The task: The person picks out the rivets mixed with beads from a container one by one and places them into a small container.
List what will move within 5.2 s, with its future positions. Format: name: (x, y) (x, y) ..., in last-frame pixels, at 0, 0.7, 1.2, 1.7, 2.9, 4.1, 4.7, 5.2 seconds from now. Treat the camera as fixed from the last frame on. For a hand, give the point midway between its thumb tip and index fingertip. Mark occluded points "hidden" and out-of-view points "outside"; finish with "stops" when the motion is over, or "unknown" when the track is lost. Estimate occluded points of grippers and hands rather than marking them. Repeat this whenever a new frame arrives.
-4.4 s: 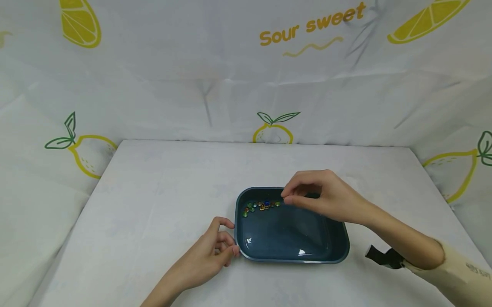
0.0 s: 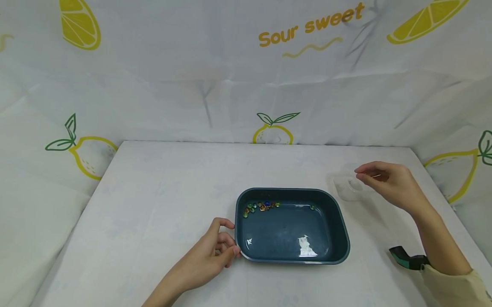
small brass rivet: (356, 173) (339, 188) stops
right hand: (366, 177) (363, 175) (354, 177) (341, 181) (302, 195) (279, 207) (274, 211) (272, 213)

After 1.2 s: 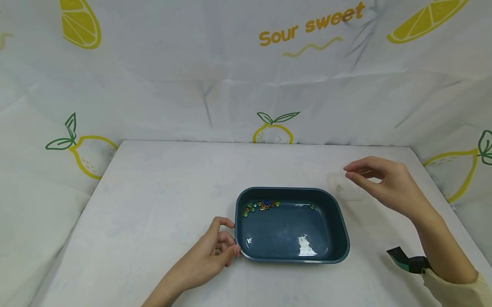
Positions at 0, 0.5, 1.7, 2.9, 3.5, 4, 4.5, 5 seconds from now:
right hand: (354, 176) (341, 180) (302, 194) (279, 206) (274, 210) (272, 212) stops

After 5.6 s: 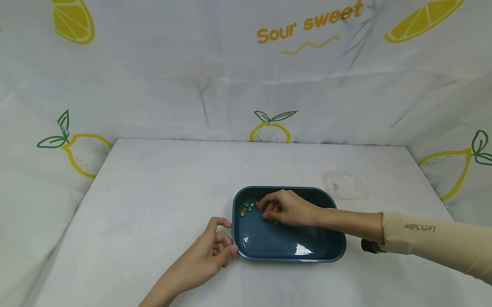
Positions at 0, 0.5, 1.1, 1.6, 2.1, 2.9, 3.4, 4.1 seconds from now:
small brass rivet: (261, 212) (262, 216) (262, 216) (263, 214) (263, 208) (279, 197) (290, 189) (307, 183)
right hand: (267, 215) (268, 219) (269, 219) (270, 216) (272, 213) (287, 201) (299, 193) (316, 187)

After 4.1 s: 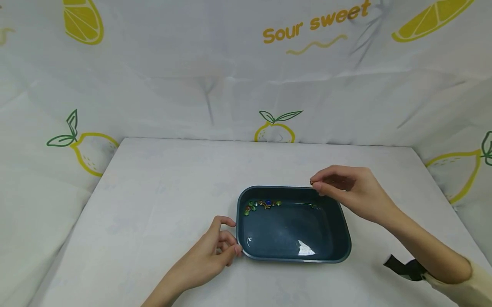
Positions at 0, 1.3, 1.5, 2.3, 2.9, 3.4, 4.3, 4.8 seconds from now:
small brass rivet: (312, 183) (358, 166) (362, 166) (365, 168) (363, 171) (361, 172) (362, 172) hidden
right hand: (322, 187) (370, 171) (373, 170) (377, 170) (374, 174) (373, 175) stops

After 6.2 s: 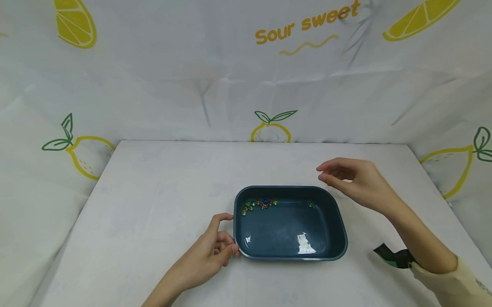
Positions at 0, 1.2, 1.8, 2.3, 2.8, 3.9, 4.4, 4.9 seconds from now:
right hand: (326, 177) (290, 195) (278, 202) (275, 206) (272, 212) (271, 216) stops

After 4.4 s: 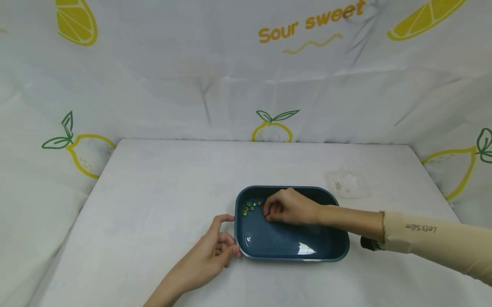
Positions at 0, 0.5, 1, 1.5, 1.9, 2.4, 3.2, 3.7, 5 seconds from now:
small brass rivet: hidden hidden hidden hidden (270, 212) (275, 208) (292, 196) (311, 187) (351, 171)
right hand: (272, 219) (274, 219) (274, 218) (275, 216) (278, 213) (282, 209) (301, 198) (321, 190) (363, 176)

